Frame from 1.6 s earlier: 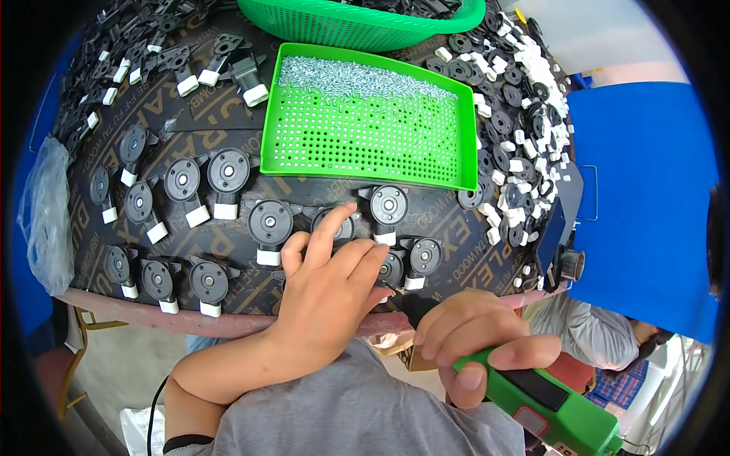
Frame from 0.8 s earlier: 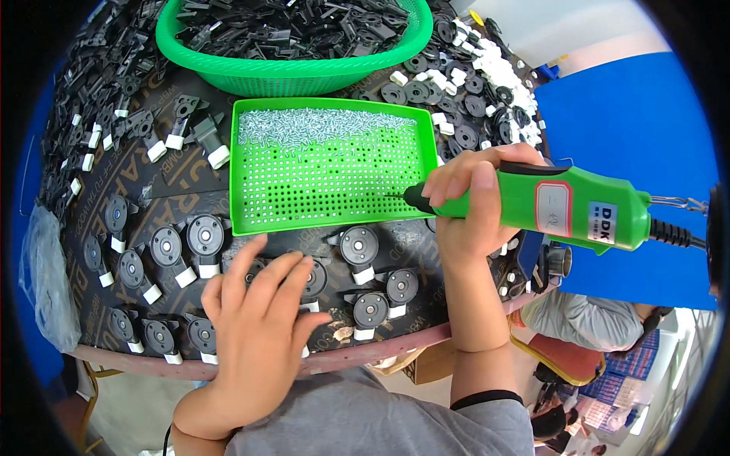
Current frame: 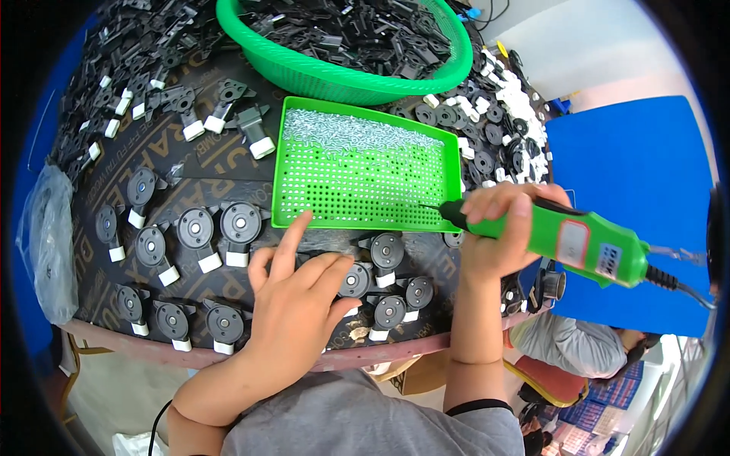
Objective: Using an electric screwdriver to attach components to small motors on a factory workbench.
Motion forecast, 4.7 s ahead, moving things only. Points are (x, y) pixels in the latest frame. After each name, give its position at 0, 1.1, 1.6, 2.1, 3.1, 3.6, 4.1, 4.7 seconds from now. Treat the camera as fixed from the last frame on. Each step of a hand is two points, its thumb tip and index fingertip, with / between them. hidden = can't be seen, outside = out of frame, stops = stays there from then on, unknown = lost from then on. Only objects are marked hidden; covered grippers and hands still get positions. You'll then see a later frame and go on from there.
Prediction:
green electric screwdriver: (553, 237) (518, 342) (518, 341) (558, 255) (525, 361) (521, 345) (545, 226) (556, 254)
right hand: (519, 200)/(544, 183) (450, 332)/(495, 294) (441, 333)/(482, 297) (524, 222)/(549, 205) (448, 354)/(499, 316) (394, 316)/(444, 285) (494, 186)/(520, 168) (518, 214)/(540, 194)

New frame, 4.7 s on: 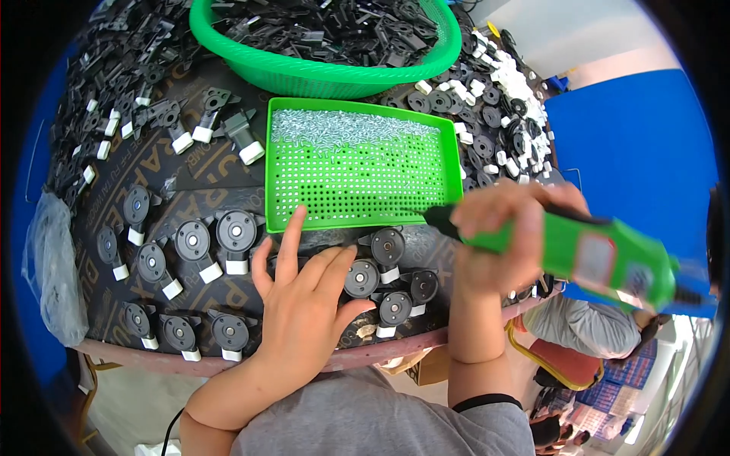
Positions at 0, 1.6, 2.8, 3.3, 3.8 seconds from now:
green electric screwdriver: (565, 245) (513, 383) (524, 382) (506, 385) (564, 245)
left hand: (361, 304)/(350, 256) (359, 300)/(358, 260) (366, 305)/(363, 279) (360, 302)/(364, 259) (373, 310)/(360, 259)
right hand: (522, 204)/(545, 180) (446, 376)/(494, 342) (485, 401)/(533, 363) (418, 371)/(464, 341) (522, 206)/(551, 178)

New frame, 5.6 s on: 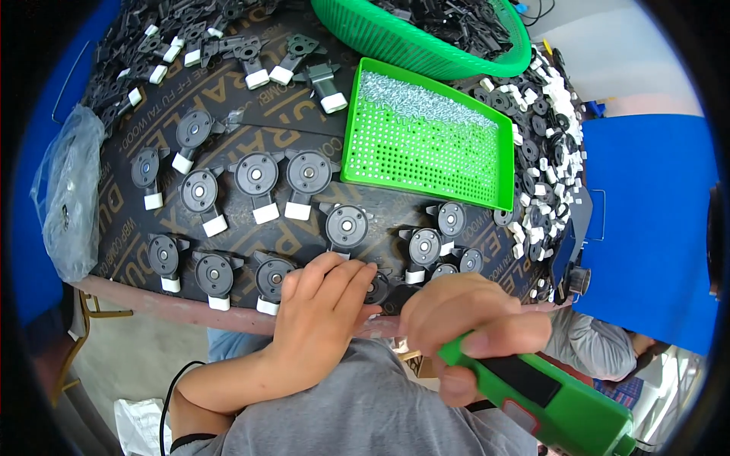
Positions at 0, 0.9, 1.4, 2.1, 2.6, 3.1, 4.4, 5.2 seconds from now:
green electric screwdriver: (525, 388) (584, 202) (588, 338) (551, 353) (595, 208) (590, 216) (534, 377) (586, 212)
round black motor with white plug: (372, 286) (398, 279) (402, 278) (402, 278) (400, 285) (401, 286) (411, 279) (416, 285)
round black motor with white plug: (346, 226) (346, 226) (346, 226) (346, 226) (346, 226) (346, 226) (346, 226) (391, 252)
left hand: (370, 312)/(370, 268) (396, 305)/(398, 260) (398, 302)/(397, 259) (396, 303)/(399, 258) (396, 311)/(395, 266) (393, 312)/(396, 268) (402, 304)/(405, 260) (389, 282)/(378, 239)
right hand: (440, 398)/(486, 339) (541, 164)/(559, 149) (578, 352)/(613, 305) (439, 344)/(494, 305) (562, 183)/(573, 158) (552, 191)/(560, 168) (463, 380)/(509, 346) (541, 181)/(555, 162)

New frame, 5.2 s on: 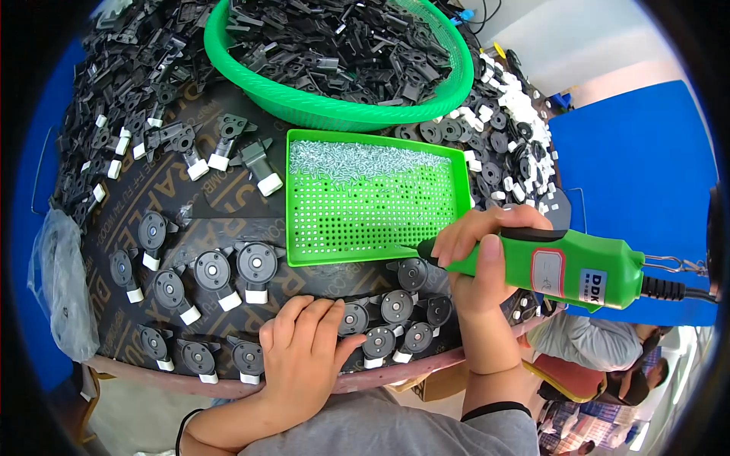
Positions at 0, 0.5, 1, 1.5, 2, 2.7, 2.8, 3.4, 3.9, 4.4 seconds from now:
green electric screwdriver: (542, 262) (568, 296) (493, 403) (488, 399) (543, 270) (536, 270) (535, 273) (492, 411) (486, 417) (475, 414)
left hand: (358, 341)/(339, 305) (360, 340)/(346, 300) (363, 338)/(348, 297) (362, 338)/(348, 299) (367, 342)/(353, 299) (367, 340)/(350, 293) stops
right hand: (485, 240)/(505, 208) (555, 288)/(565, 242) (423, 410)/(468, 368) (412, 400)/(451, 364) (512, 248)/(527, 210) (490, 250)/(512, 210) (488, 250)/(509, 212) (420, 415)/(460, 378) (410, 421)/(453, 386) (367, 406)/(401, 371)

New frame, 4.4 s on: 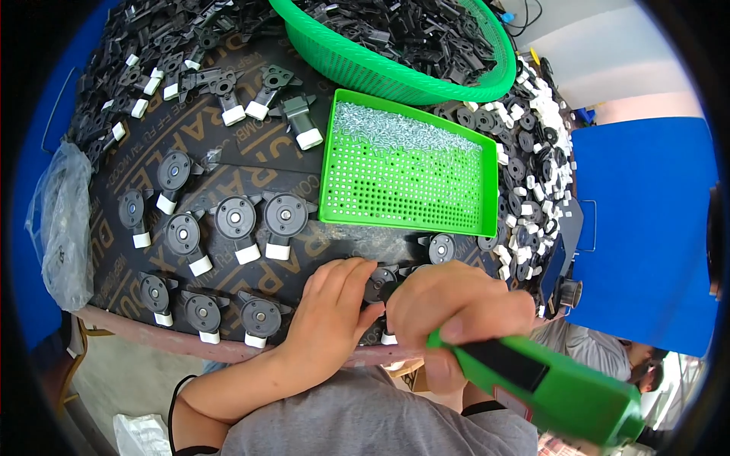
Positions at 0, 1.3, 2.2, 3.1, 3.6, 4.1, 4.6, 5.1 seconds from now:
green electric screwdriver: (519, 376) (604, 292) (596, 295) (585, 301) (572, 240) (563, 234) (580, 266) outside
round black motor with white plug: (261, 316) (261, 316) (261, 316) (261, 316) (261, 316) (270, 313) (306, 313) (336, 304)
left hand: (377, 309)/(370, 263) outside unknown
right hand: (403, 370)/(450, 328) (588, 271)/(603, 234) (566, 267)/(581, 249) (554, 273)/(571, 254) (528, 202)/(549, 186) (518, 195)/(536, 177) (560, 244)/(578, 209) (409, 454)/(469, 422)

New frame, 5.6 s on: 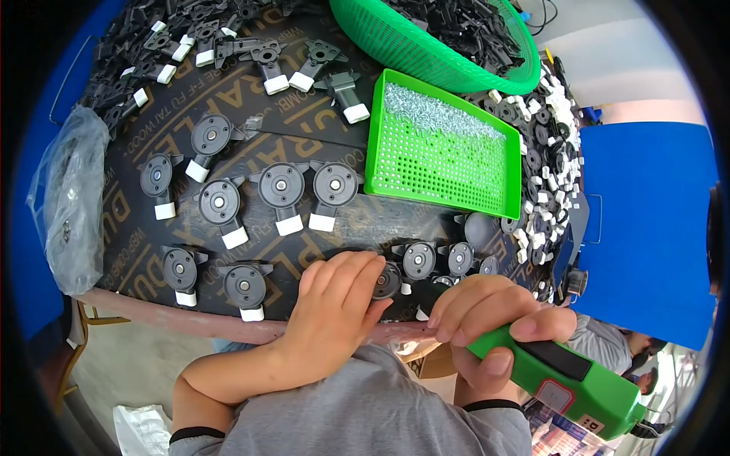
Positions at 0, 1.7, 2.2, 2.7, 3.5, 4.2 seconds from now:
green electric screwdriver: (545, 367) (573, 366) (529, 373) (619, 307) (588, 230) (530, 387)
right hand: (482, 384)/(518, 329) (584, 382)/(620, 328) (449, 385)/(494, 347) (601, 305)/(621, 264) (553, 202)/(566, 178) (466, 392)/(512, 362)

